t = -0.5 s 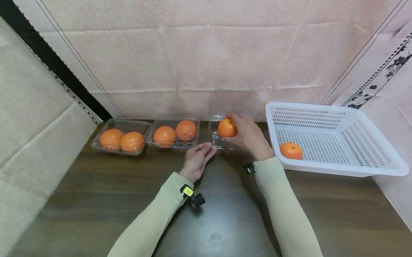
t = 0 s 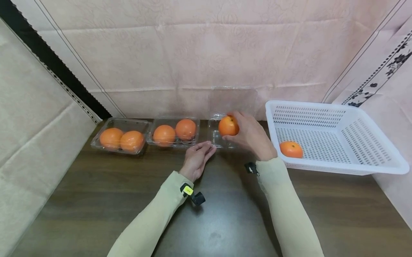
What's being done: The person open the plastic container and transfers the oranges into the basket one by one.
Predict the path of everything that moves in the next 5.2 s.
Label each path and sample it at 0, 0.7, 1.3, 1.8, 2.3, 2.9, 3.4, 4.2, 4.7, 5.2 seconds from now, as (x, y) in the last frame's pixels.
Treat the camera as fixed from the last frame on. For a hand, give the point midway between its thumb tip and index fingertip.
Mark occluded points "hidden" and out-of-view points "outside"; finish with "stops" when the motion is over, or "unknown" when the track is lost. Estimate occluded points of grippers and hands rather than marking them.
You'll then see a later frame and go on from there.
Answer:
orange: (229, 126) (230, 126) (234, 125) (240, 124) (244, 123) (251, 122) (255, 122) (266, 122) (271, 123) (277, 124)
right hand: (224, 128) (226, 126) (229, 126) (234, 125) (239, 124) (245, 122) (250, 122) (260, 122) (266, 121) (271, 121)

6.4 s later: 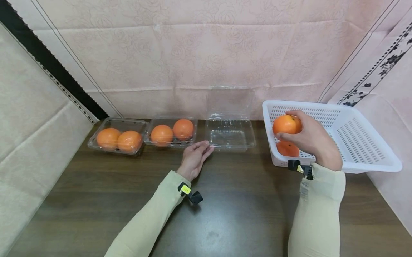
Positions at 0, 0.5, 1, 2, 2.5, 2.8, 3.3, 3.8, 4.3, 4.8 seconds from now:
orange: (286, 126) (291, 128) (297, 131) (309, 135) (313, 138) (314, 139) (315, 141) (315, 143) (313, 146) (311, 148)
right hand: (280, 124) (285, 126) (290, 129) (303, 133) (307, 137) (308, 137) (311, 139) (312, 142) (309, 146) (308, 148)

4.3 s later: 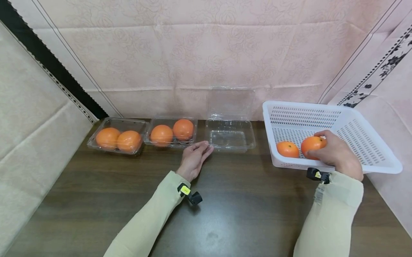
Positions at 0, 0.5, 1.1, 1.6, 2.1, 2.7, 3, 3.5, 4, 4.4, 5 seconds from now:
orange: (313, 147) (312, 150) (311, 151) (310, 152) (310, 152) (309, 153) (318, 158) stops
clear plastic clamshell container: (230, 122) (230, 122) (230, 122) (230, 122) (230, 122) (230, 122) (230, 122) (230, 122) (232, 122) (235, 121) (239, 121)
left hand: (206, 143) (206, 142) (206, 142) (206, 142) (206, 142) (205, 142) (206, 142) (206, 142) (209, 141) (213, 140) (217, 136)
right hand: (309, 146) (308, 148) (306, 150) (306, 153) (304, 153) (305, 153) (305, 151) (302, 141) (275, 136) (268, 140) (270, 147)

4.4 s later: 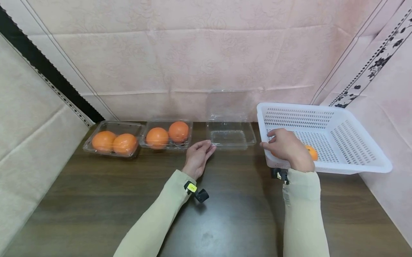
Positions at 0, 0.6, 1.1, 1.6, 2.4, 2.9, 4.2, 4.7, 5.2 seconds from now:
clear plastic clamshell container: (166, 134) (166, 134) (166, 134) (166, 134) (166, 134) (166, 134) (168, 134) (171, 137) (176, 140)
orange: (178, 131) (178, 131) (178, 131) (178, 131) (178, 131) (178, 131) (179, 132) (182, 134) (186, 138)
left hand: (208, 141) (212, 138) (215, 136) (212, 137) (203, 149) (168, 141) (153, 142) (153, 144) (157, 148)
right hand: (262, 140) (264, 147) (264, 149) (262, 147) (242, 128) (208, 133) (181, 140) (185, 144) (190, 148)

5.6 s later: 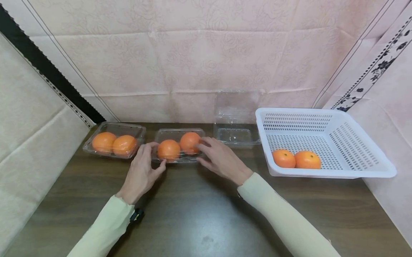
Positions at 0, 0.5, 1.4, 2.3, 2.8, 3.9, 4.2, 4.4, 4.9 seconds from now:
clear plastic clamshell container: (179, 146) (185, 151) (196, 164) (217, 169) (225, 167) (228, 165) stops
orange: (191, 143) (196, 149) (208, 161) (228, 165) (236, 163) (239, 161) stops
left hand: (160, 153) (168, 162) (175, 178) (197, 182) (201, 176) (204, 176) (204, 174) (206, 171) (200, 165)
right hand: (195, 154) (202, 160) (215, 175) (235, 182) (243, 177) (246, 176) (247, 175) (247, 174) (246, 165)

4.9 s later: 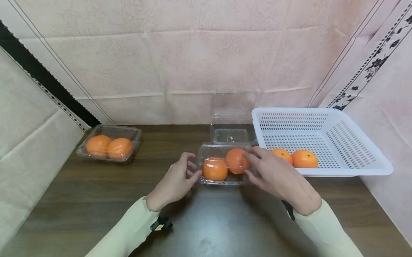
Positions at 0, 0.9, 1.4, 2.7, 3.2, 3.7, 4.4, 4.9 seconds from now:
clear plastic clamshell container: (226, 163) (226, 159) (227, 155) stops
right hand: (243, 165) (246, 139) (245, 130) (236, 140) (231, 150) (229, 160) stops

